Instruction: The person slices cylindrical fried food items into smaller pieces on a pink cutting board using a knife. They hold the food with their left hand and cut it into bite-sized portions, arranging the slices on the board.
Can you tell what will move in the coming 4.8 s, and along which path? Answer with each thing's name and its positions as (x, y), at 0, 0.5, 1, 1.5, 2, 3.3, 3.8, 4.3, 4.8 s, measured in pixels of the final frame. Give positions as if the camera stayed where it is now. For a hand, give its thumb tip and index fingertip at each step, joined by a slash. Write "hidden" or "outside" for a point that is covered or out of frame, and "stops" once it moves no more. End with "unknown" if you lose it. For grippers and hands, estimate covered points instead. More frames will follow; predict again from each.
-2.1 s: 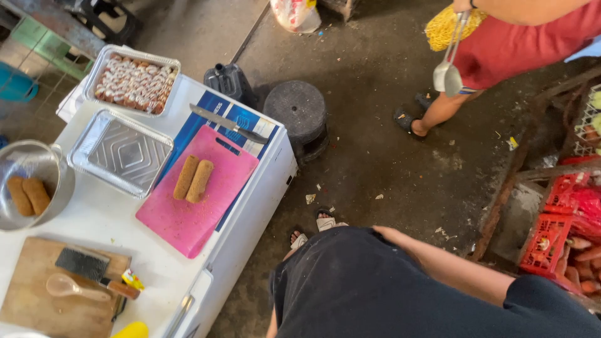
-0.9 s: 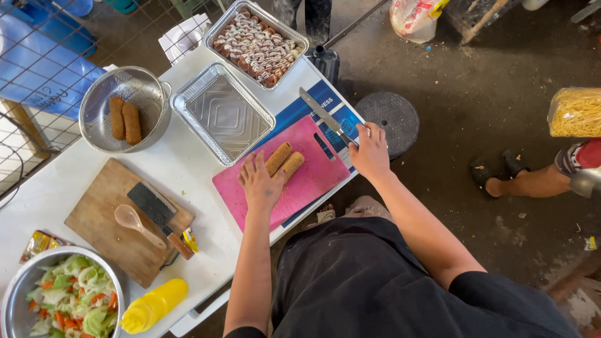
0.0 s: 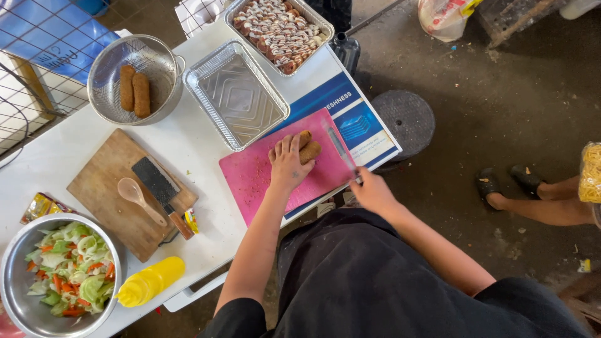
kitchen knife with black handle: (346, 156) (344, 170) (335, 172) (334, 172) (331, 163) (336, 169) stops
left hand: (313, 163)/(298, 136) (314, 162)/(304, 138) (315, 160)/(305, 137) (314, 160)/(306, 138) (315, 163)/(307, 138) (307, 170)/(297, 142) (314, 162)/(307, 141) stops
right hand: (347, 183)/(351, 167) (345, 190)/(344, 175) stops

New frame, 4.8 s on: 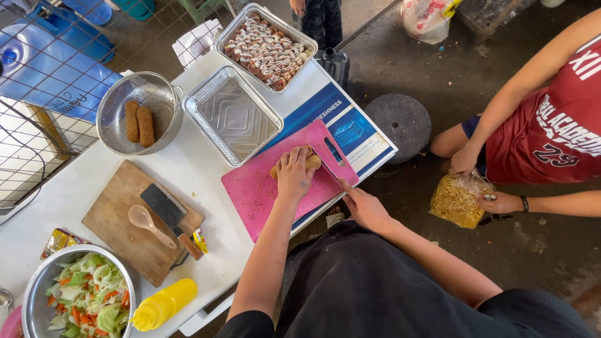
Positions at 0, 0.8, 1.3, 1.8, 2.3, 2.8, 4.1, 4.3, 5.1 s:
kitchen knife with black handle: (334, 177) (335, 174) (341, 172) (338, 167) (342, 163) (336, 160) (327, 164) (327, 164) (322, 158)
right hand: (343, 198)/(339, 179) (344, 194)/(341, 178) (348, 193)/(341, 174) (347, 194)/(342, 174) (349, 187)/(351, 172) (347, 183)/(345, 165) (341, 192)/(333, 171) (342, 192)/(333, 172) (333, 185)/(330, 166)

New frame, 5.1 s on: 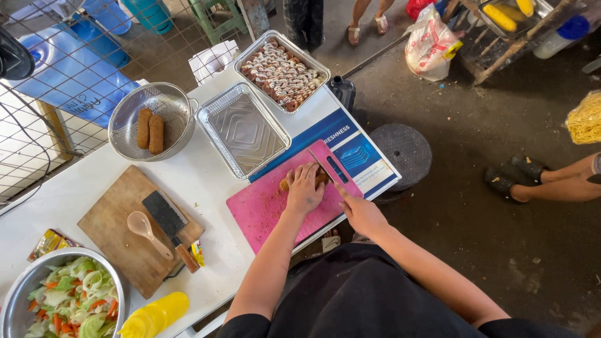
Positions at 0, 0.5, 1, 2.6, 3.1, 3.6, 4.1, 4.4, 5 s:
kitchen knife with black handle: (330, 178) (328, 174) (331, 184) (335, 189) (341, 190) (338, 194) (329, 186) (322, 176) (322, 175)
left hand: (322, 185)/(317, 166) (322, 183)/(318, 167) (323, 184)/(319, 167) outside (320, 191)/(312, 172) (316, 189)/(308, 167) stops
right hand: (339, 206)/(336, 186) (336, 203)/(334, 184) (342, 213)/(338, 194) (345, 218)/(338, 197) (353, 214)/(351, 200) (355, 225)/(350, 204) (342, 216)/(337, 197) (336, 204)/(331, 186) (335, 203)/(329, 185)

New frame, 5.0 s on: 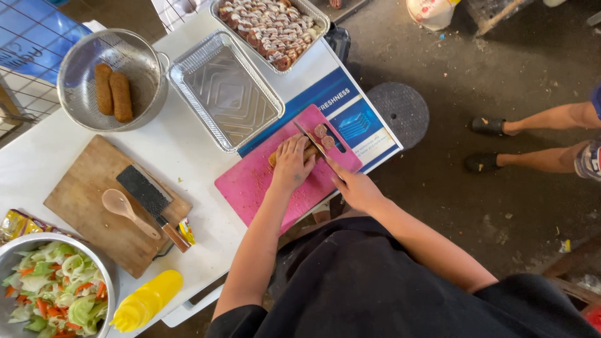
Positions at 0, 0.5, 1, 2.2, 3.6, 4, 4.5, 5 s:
kitchen knife with black handle: (320, 150) (332, 167) (330, 158) (311, 148) (328, 173) (320, 164) (314, 158) (314, 159)
right hand: (335, 181)/(327, 160) (345, 196)/(339, 176) (340, 184)/(338, 171) (323, 178)/(317, 157) (341, 201)/(334, 180) (335, 193)/(327, 171) (330, 188)/(322, 166) (331, 188)/(324, 168)

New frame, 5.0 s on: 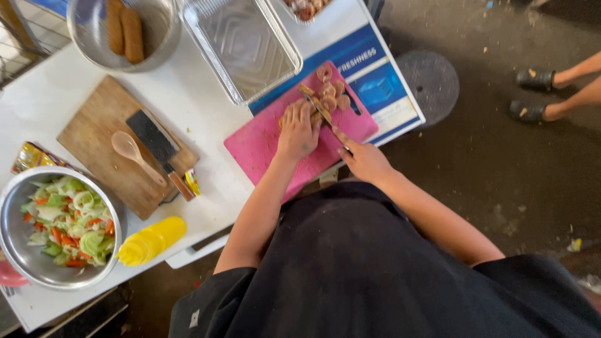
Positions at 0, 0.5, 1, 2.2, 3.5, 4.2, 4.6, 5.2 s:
kitchen knife with black handle: (326, 118) (336, 134) (340, 138) (356, 123) (371, 149) (335, 132) (331, 128) (326, 122)
round slice of fried roll: hidden (291, 83) (291, 83) (279, 94) hidden hidden hidden hidden
left hand: (318, 122)/(309, 103) (319, 121)/(308, 103) (319, 119)/(308, 105) (285, 95)/(284, 99) (261, 134)/(244, 122) (313, 131)/(299, 103) (312, 132)/(298, 105) (306, 133)/(299, 107)
right hand: (339, 150)/(335, 129) (346, 159)/(340, 139) (349, 162)/(345, 140) (365, 161)/(366, 137) (380, 185)/(380, 160) (348, 157)/(342, 138) (346, 153)/(341, 132) (344, 155)/(337, 133)

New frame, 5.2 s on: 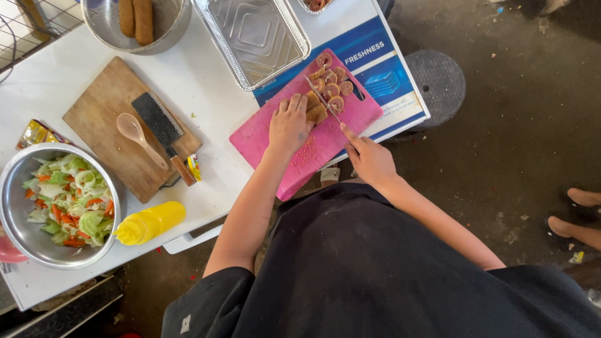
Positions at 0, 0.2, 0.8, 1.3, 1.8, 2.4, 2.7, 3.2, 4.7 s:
kitchen knife with black handle: (332, 113) (325, 115) (336, 124) (313, 96) (316, 99) (332, 126) (336, 134) (332, 111) (322, 118)
right hand: (347, 147)/(341, 124) (345, 149)/(339, 128) (353, 158)/(347, 139) (332, 132)/(323, 110) (333, 134)/(324, 113) (348, 155)/(341, 135) (344, 153)/(338, 133) (344, 143)/(339, 123) (335, 146)/(327, 126)

